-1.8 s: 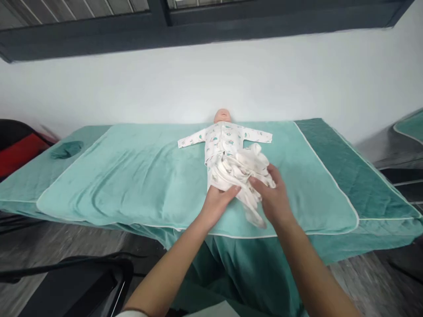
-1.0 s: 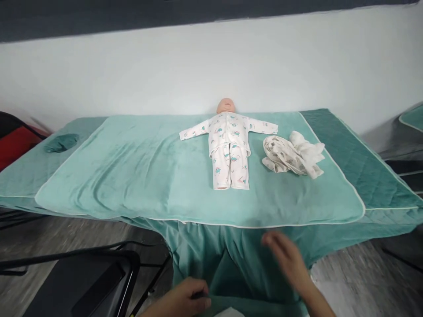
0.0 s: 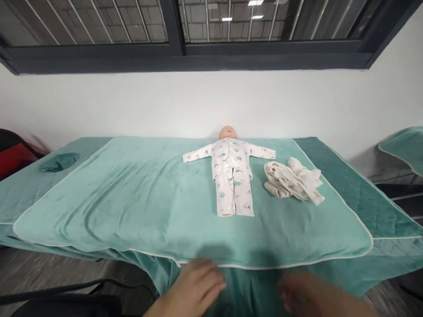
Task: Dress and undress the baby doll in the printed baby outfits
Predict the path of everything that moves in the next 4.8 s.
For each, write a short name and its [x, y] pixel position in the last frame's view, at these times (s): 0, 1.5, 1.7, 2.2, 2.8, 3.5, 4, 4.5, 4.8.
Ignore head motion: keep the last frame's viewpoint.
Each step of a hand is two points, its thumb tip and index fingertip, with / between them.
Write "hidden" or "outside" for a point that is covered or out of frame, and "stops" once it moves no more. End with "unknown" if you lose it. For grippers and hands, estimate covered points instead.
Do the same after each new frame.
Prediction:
left hand: [222, 284]/[221, 290] [227, 141]/[229, 139] [227, 141]/[229, 138] [226, 143]/[231, 141] [226, 145]/[230, 144] stops

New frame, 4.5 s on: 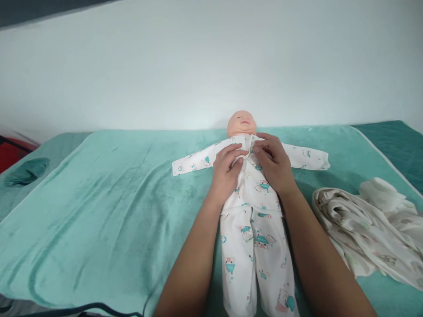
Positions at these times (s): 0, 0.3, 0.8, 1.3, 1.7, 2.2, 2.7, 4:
left hand: [240, 159]/[248, 154] [239, 158]/[250, 156] [240, 160]/[245, 158] [241, 164]/[247, 164] [248, 177]/[245, 177] [249, 177]/[244, 178] [248, 176]/[248, 179] [266, 174]/[272, 166]
right hand: [256, 149]/[251, 150] [253, 151]/[250, 154] [248, 157]/[251, 155] [256, 150]/[258, 157] [253, 162]/[253, 163] [254, 176]/[252, 175] [250, 179]/[255, 178] [284, 157]/[285, 161]

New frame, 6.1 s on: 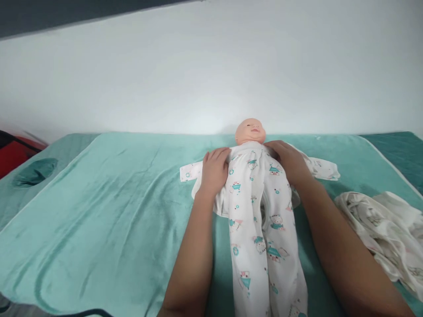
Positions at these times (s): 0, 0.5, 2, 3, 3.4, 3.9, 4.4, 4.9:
baby doll: [254, 166] [254, 166] [271, 165] [255, 170] [259, 167] [259, 167] [259, 167] [253, 163]
white baby shirt with teal print: [222, 187] [221, 187] [228, 186] [222, 190] [224, 197] [291, 178] stops
left hand: [221, 162]/[230, 151] [210, 161]/[216, 151] [203, 164]/[209, 158] [206, 167]/[210, 158] [223, 164]/[231, 149] [284, 161]/[284, 161] [286, 154]/[284, 150] [288, 159]/[286, 159]
right hand: [273, 158]/[265, 148] [292, 164]/[279, 152] [236, 151]/[241, 148] [284, 159]/[280, 150] [287, 162]/[287, 152] [296, 159]/[298, 152] [295, 158]/[296, 153] [294, 158]/[293, 156]

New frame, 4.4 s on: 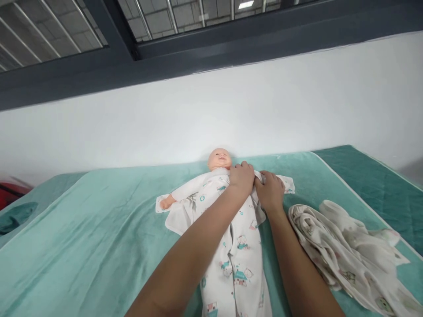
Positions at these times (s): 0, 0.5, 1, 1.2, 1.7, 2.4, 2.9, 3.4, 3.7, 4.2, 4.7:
baby doll: [223, 187] [222, 186] [212, 187] [215, 187] [204, 187] [212, 194] [216, 195] stops
white baby shirt with teal print: [258, 198] [258, 198] [254, 197] [255, 199] [250, 199] [252, 208] [249, 205] stops
white baby pants with teal print: [233, 255] [233, 255] [233, 255] [233, 255] [233, 255] [233, 255] [218, 265] [220, 275] [221, 278] [225, 286] [225, 294]
left hand: [248, 175]/[248, 172] [252, 179]/[252, 179] [239, 183]/[242, 181] [248, 188]/[250, 186] [233, 176]/[240, 172] [247, 183]/[247, 180] [202, 191]/[198, 185] [209, 196]/[200, 200] [205, 197]/[199, 198] [199, 233]/[196, 237] [202, 263]/[194, 255]
right hand: [257, 178]/[259, 173] [257, 178]/[258, 175] [263, 178]/[262, 176] [262, 178]/[261, 177] [268, 176]/[267, 174] [260, 176]/[256, 167] [216, 194]/[218, 183] [213, 202]/[225, 203] [233, 199]/[248, 212] [232, 231]/[242, 227] [236, 244]/[243, 236]

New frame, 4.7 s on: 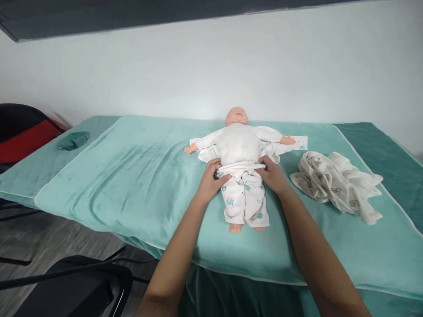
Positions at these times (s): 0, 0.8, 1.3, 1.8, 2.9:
white baby pants with teal print: [243, 194] [241, 182] [242, 187] [241, 190] [240, 224]
left hand: [230, 175]/[223, 171] [225, 159]/[224, 158] [229, 177]/[225, 182] [226, 174]/[223, 179] [229, 217]/[220, 220]
right hand: [255, 169]/[260, 167] [249, 165]/[258, 160] [256, 166]/[260, 168] [254, 187]/[260, 185] [253, 227]/[254, 207]

